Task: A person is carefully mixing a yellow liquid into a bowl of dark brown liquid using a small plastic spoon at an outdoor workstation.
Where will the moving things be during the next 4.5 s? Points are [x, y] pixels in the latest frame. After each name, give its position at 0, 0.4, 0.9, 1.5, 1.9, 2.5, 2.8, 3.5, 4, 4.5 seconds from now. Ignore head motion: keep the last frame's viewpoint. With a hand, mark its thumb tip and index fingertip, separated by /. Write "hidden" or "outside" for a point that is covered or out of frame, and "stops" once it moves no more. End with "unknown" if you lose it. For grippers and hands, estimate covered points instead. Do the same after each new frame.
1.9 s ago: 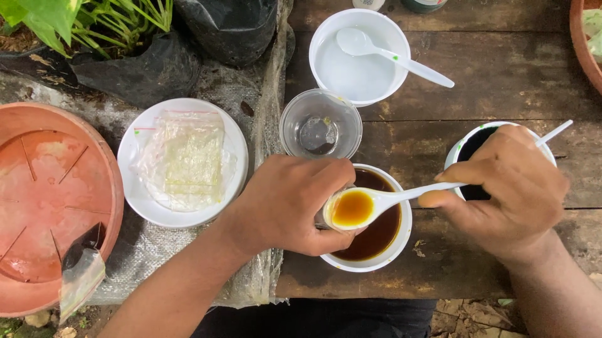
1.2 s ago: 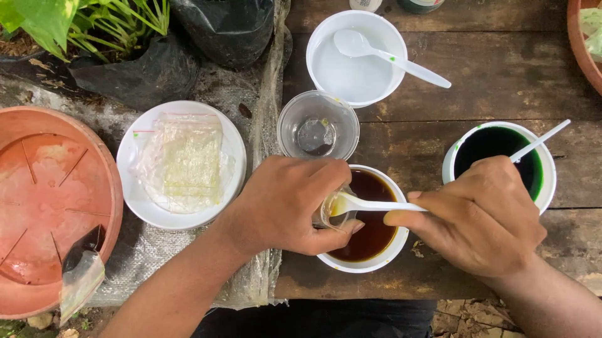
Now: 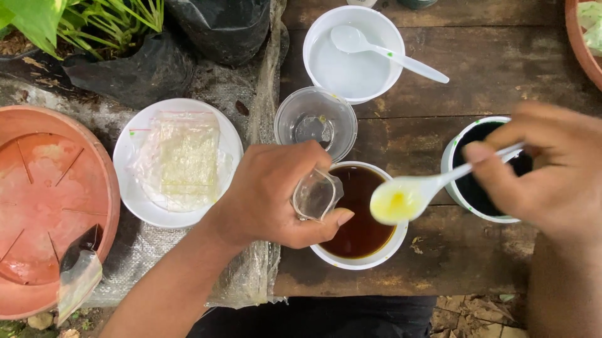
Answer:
white plastic spoon: [437, 182] [398, 208] [392, 200] [392, 199] [395, 202] [422, 203] [404, 195] [380, 206] [392, 192] [408, 169]
small clear plastic bag: [317, 194] [317, 193] [317, 193] [318, 194] [319, 193] [327, 202] [322, 208] [331, 205] [328, 204] [313, 191]
left hand: [351, 210]/[316, 183] [351, 210]/[318, 179] [354, 211]/[319, 180] [355, 210]/[319, 180] [353, 207]/[319, 180] [349, 217]/[325, 189] [347, 221]/[331, 188] [355, 216]/[331, 189] [356, 214]/[328, 186] [349, 207]/[312, 178]
right hand: [464, 145]/[481, 160] [399, 186]/[431, 191] [395, 191]/[423, 186] [394, 193]/[422, 186] [401, 191]/[428, 187] [449, 184]/[459, 179] [427, 194]/[448, 180] [382, 216]/[415, 204] [430, 209]/[437, 198] [432, 152]/[449, 152]

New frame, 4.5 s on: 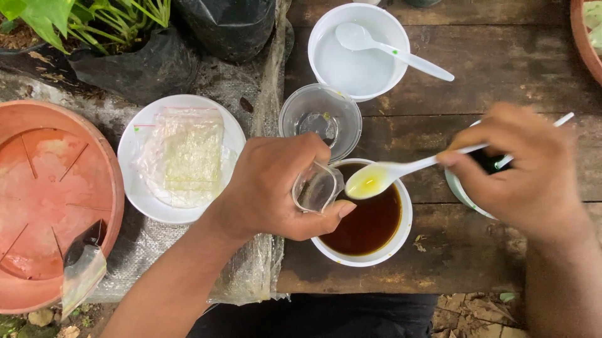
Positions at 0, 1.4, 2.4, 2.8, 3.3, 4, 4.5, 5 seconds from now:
white plastic spoon: [412, 167] [380, 197] [397, 209] [405, 207] [407, 212] [426, 190] [397, 184] [382, 196]
small clear plastic bag: [317, 188] [321, 190] [320, 189] [320, 189] [322, 190] [332, 199] stops
left hand: [353, 204]/[317, 174] [356, 203]/[318, 177] [356, 203]/[320, 176] [354, 203]/[319, 176] [355, 205]/[322, 177] [345, 214]/[329, 183] [360, 213]/[332, 182] [358, 209]/[329, 180]
right hand: [436, 150]/[453, 150] [393, 186]/[408, 184] [400, 189]/[417, 195] [411, 185]/[427, 192] [414, 185]/[433, 194] [461, 160]/[471, 171] [432, 180]/[438, 172] [396, 213]/[418, 191]

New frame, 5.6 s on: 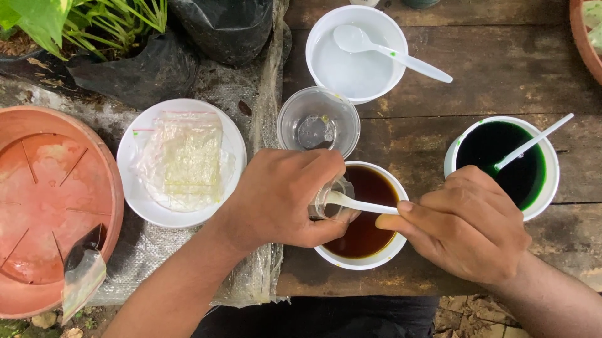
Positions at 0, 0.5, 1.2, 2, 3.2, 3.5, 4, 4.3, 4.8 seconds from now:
white plastic spoon: [376, 208] [388, 192] [419, 203] [400, 206] [394, 200] [394, 198] [425, 212] [421, 189] [389, 190]
left hand: [357, 208]/[328, 185] [356, 211]/[326, 186] [353, 205]/[320, 182] [353, 205]/[321, 179] [353, 204]/[321, 182] [352, 204]/[320, 182] [353, 209]/[321, 185] [338, 213]/[322, 184] [355, 213]/[326, 185]
right hand: [377, 221]/[407, 209] [412, 208]/[429, 188] [434, 163]/[456, 189] [407, 181]/[427, 189] [403, 182]/[420, 186] [405, 179]/[425, 183] [440, 171]/[454, 191] [448, 160]/[457, 171] [418, 190]/[429, 178]

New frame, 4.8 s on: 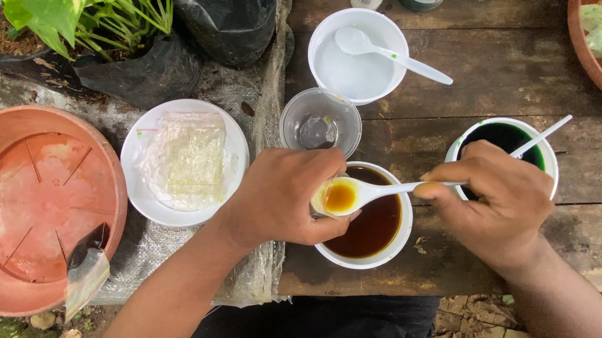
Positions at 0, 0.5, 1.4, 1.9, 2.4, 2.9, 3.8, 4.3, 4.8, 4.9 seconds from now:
white plastic spoon: [390, 190] [379, 199] [392, 190] [433, 171] [393, 208] [390, 204] [391, 203] [390, 203] [409, 208] [415, 206]
right hand: [419, 189]/[430, 178] [397, 210]/[414, 193] [433, 198]/[440, 180] [478, 129]/[486, 168] [406, 181]/[423, 193] [405, 182]/[418, 190] [403, 184]/[417, 191] [404, 184]/[419, 190] [438, 175]/[449, 195] [447, 173]/[457, 193]

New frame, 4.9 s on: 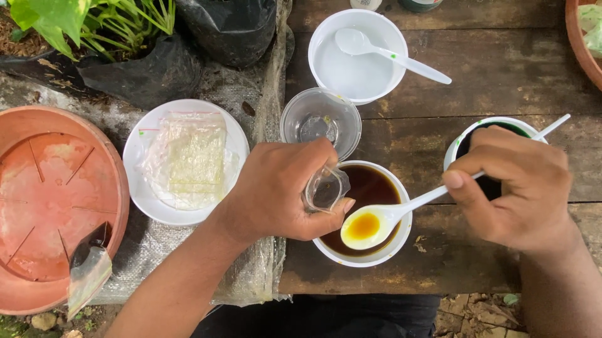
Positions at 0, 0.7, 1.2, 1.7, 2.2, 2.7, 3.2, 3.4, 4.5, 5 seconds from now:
white plastic spoon: [414, 204] [391, 185] [376, 198] [387, 191] [421, 185] [395, 204] [391, 197] [390, 197] [450, 153] [401, 175]
small clear plastic bag: [325, 190] [324, 195] [332, 193] [328, 195] [320, 174] [321, 175] [321, 175] [322, 175] [327, 181] [324, 193]
left hand: [350, 202]/[322, 176] [349, 204]/[327, 178] [353, 202]/[328, 178] [349, 202]/[326, 177] [347, 177]/[314, 162] [347, 178]/[313, 163] [346, 178]/[314, 163] [346, 179]/[314, 162] [349, 190]/[318, 170] [352, 201]/[326, 175]
right hand: [445, 171]/[455, 191] [426, 186]/[432, 176] [390, 205]/[406, 196] [419, 202]/[429, 180] [447, 162]/[457, 168] [406, 195]/[416, 193] [403, 195]/[406, 189] [403, 194]/[407, 188] [487, 144]/[493, 141] [435, 176]/[444, 164]

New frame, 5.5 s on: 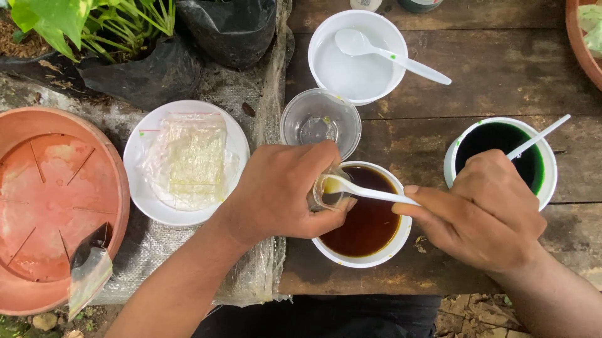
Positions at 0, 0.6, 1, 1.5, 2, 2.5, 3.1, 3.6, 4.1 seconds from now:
white plastic spoon: [378, 195] [413, 184] [406, 171] [389, 175] [383, 195] [385, 213] [397, 216] [400, 215] [421, 207]
right hand: [396, 206]/[411, 193] [463, 196]/[459, 211] [438, 155]/[447, 164] [414, 170]/[424, 168] [404, 186]/[413, 186] [399, 202]/[408, 201] [409, 201]/[419, 205] [410, 201]/[419, 205] [452, 177]/[462, 193]

